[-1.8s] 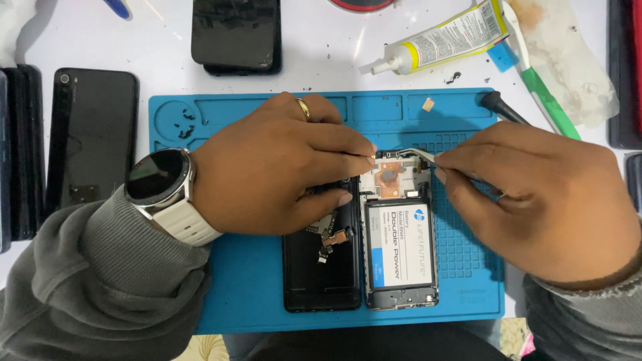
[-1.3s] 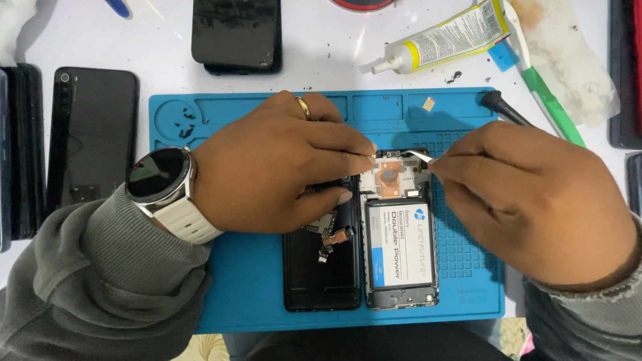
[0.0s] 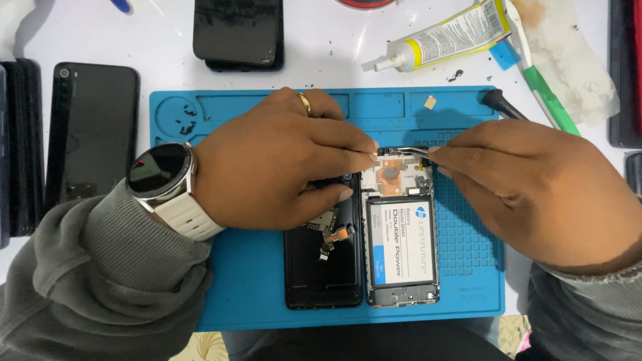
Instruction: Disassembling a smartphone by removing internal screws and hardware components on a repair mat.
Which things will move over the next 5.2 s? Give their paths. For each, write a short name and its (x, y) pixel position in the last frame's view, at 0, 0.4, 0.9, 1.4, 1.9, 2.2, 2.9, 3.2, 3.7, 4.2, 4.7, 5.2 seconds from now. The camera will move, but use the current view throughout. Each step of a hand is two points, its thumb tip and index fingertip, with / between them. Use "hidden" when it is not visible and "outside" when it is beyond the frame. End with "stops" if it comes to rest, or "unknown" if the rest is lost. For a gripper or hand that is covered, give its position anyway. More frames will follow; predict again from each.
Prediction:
curved metal tweezers: (423, 152) (423, 152) (418, 152) (420, 151) (420, 152) (420, 152) (418, 149) (418, 175) (428, 181) (452, 144) (443, 170) (446, 172)
small earpiece speaker: (393, 151) (393, 151) (393, 151) (393, 147) (393, 145) (393, 144) (392, 143) (380, 166) (385, 170) (390, 170) (399, 189) (401, 195)
left hand: (346, 194)/(372, 166) (345, 194)/(370, 166) (343, 194)/(372, 166) (344, 193)/(371, 165) (346, 195)/(373, 164) (344, 195)/(371, 165) (353, 187)/(362, 165) (375, 194)/(385, 152) (371, 173)/(394, 160) (391, 183)/(402, 172) (392, 197)/(405, 186) (389, 196)/(399, 190)
right hand: (450, 171)/(435, 153) (448, 171)/(435, 155) (455, 172)/(429, 152) (466, 166)/(433, 153) (454, 166)/(431, 151) (454, 166)/(431, 151) (470, 162)/(435, 155) (445, 187)/(421, 166) (434, 194)/(421, 176) (457, 162)/(456, 101) (406, 198)/(408, 188) (407, 197)/(411, 190)

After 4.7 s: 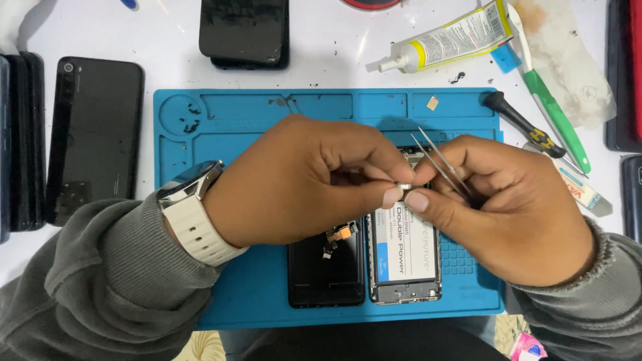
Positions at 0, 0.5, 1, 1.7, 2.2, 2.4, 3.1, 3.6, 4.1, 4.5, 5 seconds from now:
curved metal tweezers: (447, 168) (450, 171) (452, 173) (429, 196) (433, 197) (433, 198) (488, 126) (484, 140) (486, 157) (465, 153) (459, 143)
small earpiece speaker: (405, 187) (406, 192) (407, 194) (397, 181) (399, 192) (400, 192) (343, 167) hidden hidden hidden hidden
left hand: (398, 195)/(411, 183) (395, 193)/(405, 188) (391, 189)/(407, 189) (391, 186)/(402, 174) (399, 200)/(405, 192) (395, 199)/(403, 190) (337, 154)/(339, 171) (330, 173)/(344, 183) (357, 183)/(378, 171) (354, 197)/(374, 178) (353, 194)/(372, 177)
right hand: (410, 196)/(412, 187) (411, 195)/(416, 188) (411, 200)/(414, 185) (405, 194)/(413, 184) (410, 193)/(418, 181) (412, 194)/(419, 184) (460, 135)/(481, 114) (478, 152)/(483, 117) (486, 162)/(476, 143) (478, 160)/(467, 143) (502, 133)/(464, 134)

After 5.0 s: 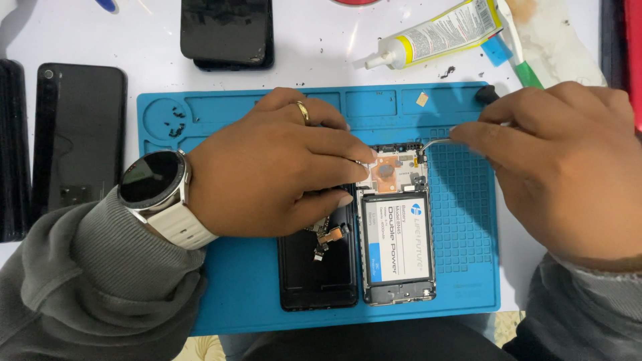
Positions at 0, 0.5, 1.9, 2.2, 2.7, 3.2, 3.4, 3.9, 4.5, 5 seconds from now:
curved metal tweezers: (450, 141) (448, 138) (432, 151) (431, 149) (430, 148) (430, 152) (429, 152) (431, 151) (439, 144) (432, 150)
left hand: (343, 197)/(362, 179) (342, 199)/(362, 181) (343, 196)/(355, 187) (344, 197)/(356, 186) (343, 195)/(358, 186) (344, 197)/(354, 188) (344, 195)/(343, 193) (343, 192)/(344, 193) (340, 183)/(343, 191) (338, 188)/(341, 188)
right hand: (493, 130)/(455, 132) (499, 111)/(452, 129) (481, 124)/(441, 136) (478, 119)/(440, 134) (474, 120)/(439, 131) (463, 128)/(439, 139) (476, 128)/(436, 139) (488, 123)/(435, 137) (473, 144)/(446, 128) (458, 160)/(438, 138)

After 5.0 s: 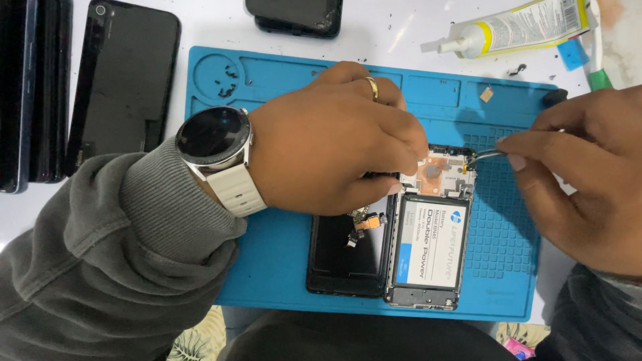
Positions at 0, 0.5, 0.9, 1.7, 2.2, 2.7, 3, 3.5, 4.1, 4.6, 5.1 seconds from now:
curved metal tweezers: (494, 153) (492, 155) (491, 155) (488, 158) (482, 158) (483, 155) (478, 157) (481, 155) (478, 155) (521, 184) (505, 188)
left hand: (391, 176)/(394, 177) (389, 179)/(395, 180) (387, 177)/(391, 180) (388, 175)/(377, 175) (382, 174)/(395, 182) (390, 172)/(392, 179) (394, 174)/(396, 179) (392, 181)/(399, 180) (393, 182)/(398, 183) (399, 182)/(404, 181) (399, 180)/(409, 177)
right hand: (521, 168)/(504, 142) (519, 154)/(503, 141) (517, 161)/(499, 141) (523, 150)/(493, 145) (512, 151)/(481, 153) (506, 154)/(488, 142) (512, 143)/(486, 149) (516, 142)/(491, 149) (518, 149)/(489, 149) (516, 200)/(509, 171) (514, 206)/(505, 177)

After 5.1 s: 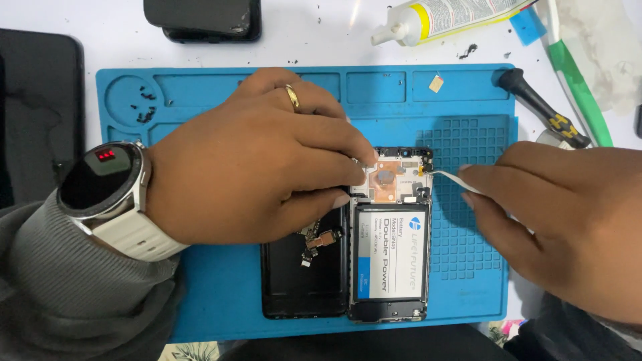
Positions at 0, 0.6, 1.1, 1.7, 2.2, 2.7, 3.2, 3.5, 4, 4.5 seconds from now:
curved metal tweezers: (462, 183) (452, 180) (460, 185) (456, 183) (457, 190) (453, 185) (455, 186) (462, 190) (453, 185) (447, 193)
left hand: (341, 194)/(353, 188) (344, 196)/(353, 194) (343, 197)/(347, 195) (345, 197)/(348, 193) (342, 198)/(348, 195) (342, 197)/(340, 198) (345, 200)/(338, 200) (345, 199)/(346, 199) (345, 198)/(340, 200) (349, 198)/(363, 196)
right hand: (473, 202)/(461, 170) (468, 212)/(458, 175) (470, 202)/(457, 173) (469, 196)/(461, 173) (472, 192)/(463, 188) (467, 195)/(463, 187) (471, 191)/(456, 180) (472, 192)/(460, 183) (471, 188)/(461, 186) (462, 207)/(446, 192)

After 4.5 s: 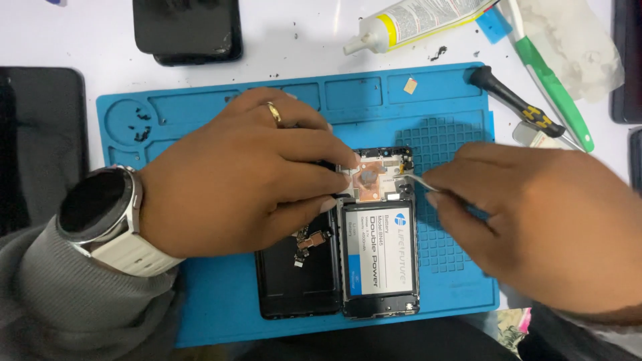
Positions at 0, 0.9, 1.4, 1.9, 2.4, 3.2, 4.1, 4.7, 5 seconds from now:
curved metal tweezers: (427, 186) (442, 183) (429, 178) (428, 181) (421, 184) (427, 180) (426, 178) (420, 179) (419, 181)
right hand: (441, 197)/(426, 185) (463, 198)/(441, 176) (450, 190)/(435, 171) (452, 190)/(435, 175) (457, 200)/(434, 175) (455, 194)/(438, 172) (460, 192)/(435, 170) (464, 193)/(436, 175) (461, 195)/(437, 180)

